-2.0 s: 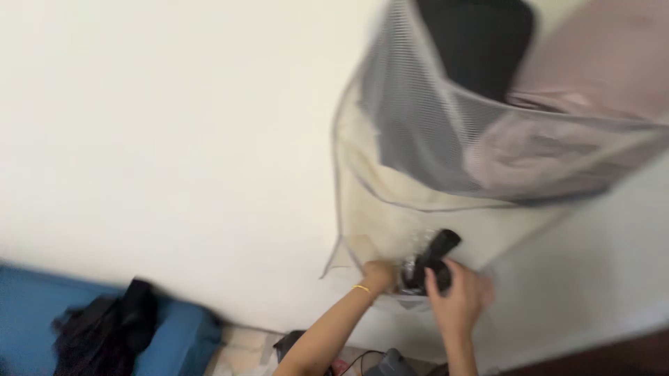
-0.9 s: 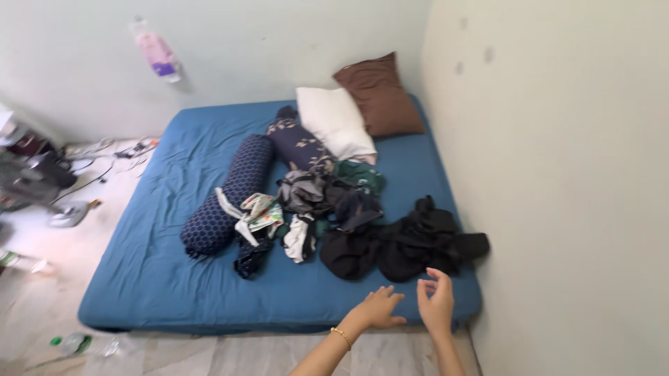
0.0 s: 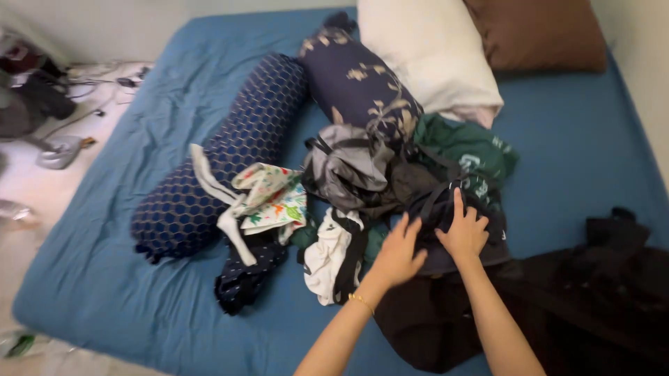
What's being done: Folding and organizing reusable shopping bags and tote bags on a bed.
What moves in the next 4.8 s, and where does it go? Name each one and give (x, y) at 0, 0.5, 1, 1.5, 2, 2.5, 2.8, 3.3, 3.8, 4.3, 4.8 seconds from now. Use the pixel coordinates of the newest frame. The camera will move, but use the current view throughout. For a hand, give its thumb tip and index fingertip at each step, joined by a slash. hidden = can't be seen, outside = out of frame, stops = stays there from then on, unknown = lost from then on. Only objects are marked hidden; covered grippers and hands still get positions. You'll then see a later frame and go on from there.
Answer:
green printed shopping bag: (467, 151) (437, 131) (471, 124) (442, 209) (443, 201) (439, 167) (520, 175) (477, 252) (392, 309) outside (434, 373)
navy bag with brown strap: (460, 225) (431, 251) (420, 249) (404, 268) (384, 268) (385, 221) (404, 173) (438, 186) stops
black fabric bag: (431, 324) (431, 324) (431, 324) (431, 324) (431, 324) (407, 291) (426, 220) (431, 253) stops
left hand: (425, 254)/(417, 218) (430, 227)/(431, 209) (403, 224)/(400, 218) (396, 222)/(395, 212) (383, 216)/(384, 207) (402, 306)/(411, 280) (407, 219)/(411, 194) (368, 251)/(377, 224) (339, 335)/(340, 333) (288, 314)/(311, 310) (334, 320)/(320, 312)
right hand: (433, 230)/(458, 189) (487, 158)/(489, 173) (515, 125)/(513, 126) (483, 210)/(468, 205) (437, 248)/(454, 230) (426, 210)/(440, 195) (504, 201)/(499, 193) (439, 285)/(457, 271) (482, 285)/(484, 275) (548, 323)/(553, 298) (451, 334)/(453, 314)

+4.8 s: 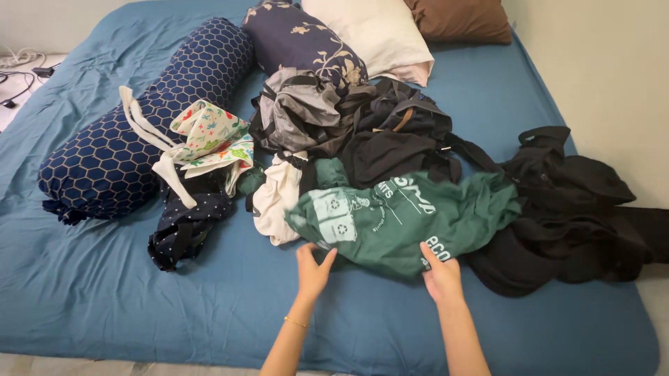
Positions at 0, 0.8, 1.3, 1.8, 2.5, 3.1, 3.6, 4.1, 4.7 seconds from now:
green printed shopping bag: (402, 221) (409, 229) (395, 250) (403, 274) (357, 256) (383, 250) (422, 193) (419, 291) (452, 280)
left hand: (328, 251)/(315, 246) (227, 228)/(235, 215) (266, 336)/(275, 331) (299, 229)/(289, 227) (328, 299)/(311, 297) (272, 282)/(271, 274) (259, 254)/(245, 255) (363, 234)/(343, 218) (393, 251)/(368, 236)
right hand: (426, 246)/(430, 235) (575, 205)/(567, 222) (531, 257)/(534, 255) (482, 294)/(527, 299) (483, 212)/(504, 210) (530, 214)/(534, 210) (626, 170)/(662, 166) (553, 282)/(571, 289) (549, 230)/(554, 223)

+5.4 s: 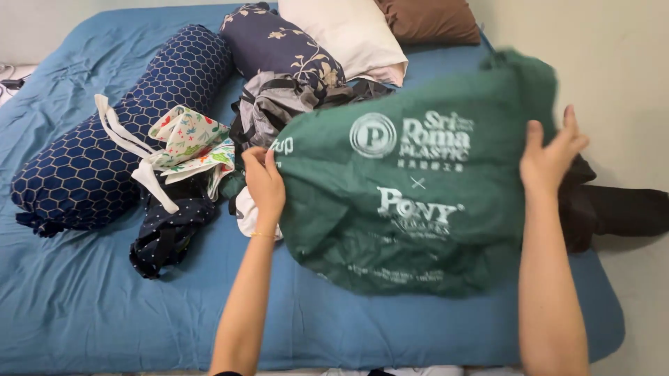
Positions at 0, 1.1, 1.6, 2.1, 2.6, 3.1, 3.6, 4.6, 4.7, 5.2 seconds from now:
green printed shopping bag: (413, 183) (358, 246) (365, 251) (361, 257) (359, 249) (366, 256) (371, 284) (373, 290) (371, 297) (372, 296)
left hand: (267, 156)/(265, 159) (287, 300)/(282, 295) (328, 348)/(329, 303) (289, 325)/(293, 316) (310, 323)/(326, 305) (305, 322)/(317, 309) (289, 333)/(277, 322) (268, 331)/(275, 316) (274, 326)/(274, 315) (328, 333)/(332, 308)
right hand: (541, 132)/(569, 115) (450, 298)/(452, 293) (352, 346)/(354, 295) (465, 336)/(451, 316) (440, 286)/(436, 280) (404, 317)/(385, 296) (450, 338)/(456, 333) (463, 347)/(443, 325) (447, 342)/(447, 332) (357, 335)/(361, 308)

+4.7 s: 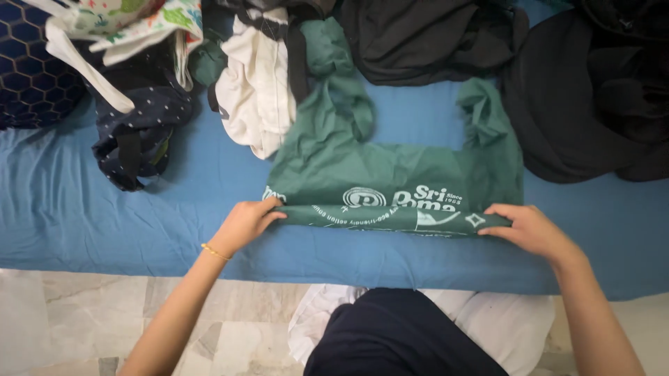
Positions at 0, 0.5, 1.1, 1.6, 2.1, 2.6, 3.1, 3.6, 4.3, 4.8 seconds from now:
green printed shopping bag: (397, 186) (402, 190) (395, 214) (395, 210) (394, 196) (397, 178) (399, 185) (401, 194) (362, 194) (361, 197)
left hand: (286, 219)/(283, 208) (349, 231)/(352, 205) (326, 233)/(324, 223) (352, 224)/(361, 202) (342, 203)/(337, 187) (335, 178)/(316, 165) (373, 198)/(368, 170) (454, 234)/(456, 193) (418, 263)/(408, 236) (411, 249)/(386, 201)
right hand: (481, 231)/(482, 221) (382, 230)/(387, 204) (462, 243)/(455, 229) (392, 229)/(387, 202) (439, 215)/(443, 195) (448, 184)/(476, 172) (462, 187)/(496, 194) (530, 195)/(518, 164) (415, 230)/(414, 204) (459, 259)/(431, 189)

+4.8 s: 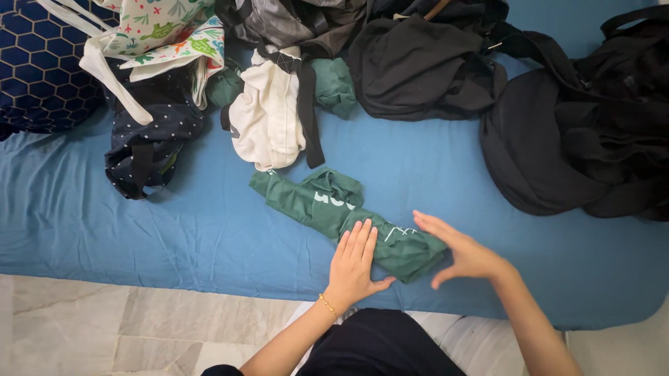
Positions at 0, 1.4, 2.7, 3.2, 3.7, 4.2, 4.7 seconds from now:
green printed shopping bag: (350, 221) (332, 212) (338, 238) (324, 236) (327, 231) (327, 232) (340, 253)
left hand: (391, 277)/(372, 227) (358, 276)/(332, 249) (335, 282)/(335, 246) (328, 285)/(314, 248) (333, 246)/(327, 232) (322, 253)/(333, 230) (324, 267)/(360, 220)
right hand: (435, 290)/(414, 221) (360, 255)/(370, 237) (340, 274)/(353, 258) (337, 270)/(335, 239) (331, 263)/(340, 234) (334, 263)/(338, 236) (357, 255)/(346, 249)

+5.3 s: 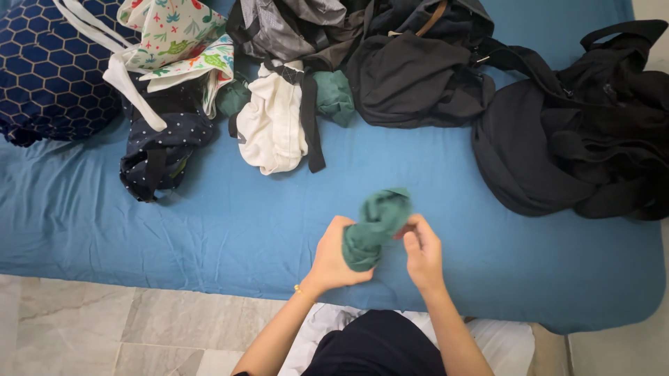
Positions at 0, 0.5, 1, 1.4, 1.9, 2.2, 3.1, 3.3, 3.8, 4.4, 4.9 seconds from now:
green printed shopping bag: (371, 232) (399, 236) (393, 256) (415, 269) (409, 274) (410, 271) (410, 286) (404, 293) (419, 317) (423, 320) (417, 321)
left hand: (374, 264)/(358, 228) (387, 268)/(383, 218) (378, 273)/(384, 218) (382, 291)/(396, 262) (397, 288)/(433, 291) (399, 287)/(439, 278) (400, 335)/(425, 255) (398, 330)/(406, 248) (399, 330)/(403, 291) (414, 308)/(417, 289) (410, 302)/(407, 291)
right hand: (400, 231)/(398, 227) (431, 227)/(422, 226) (440, 266)/(425, 265) (438, 243)/(443, 223) (435, 285)/(427, 271) (417, 288)/(425, 267) (403, 323)/(407, 276) (406, 318)/(404, 274) (431, 311)/(415, 285) (426, 304)/(420, 291) (422, 302)/(419, 293)

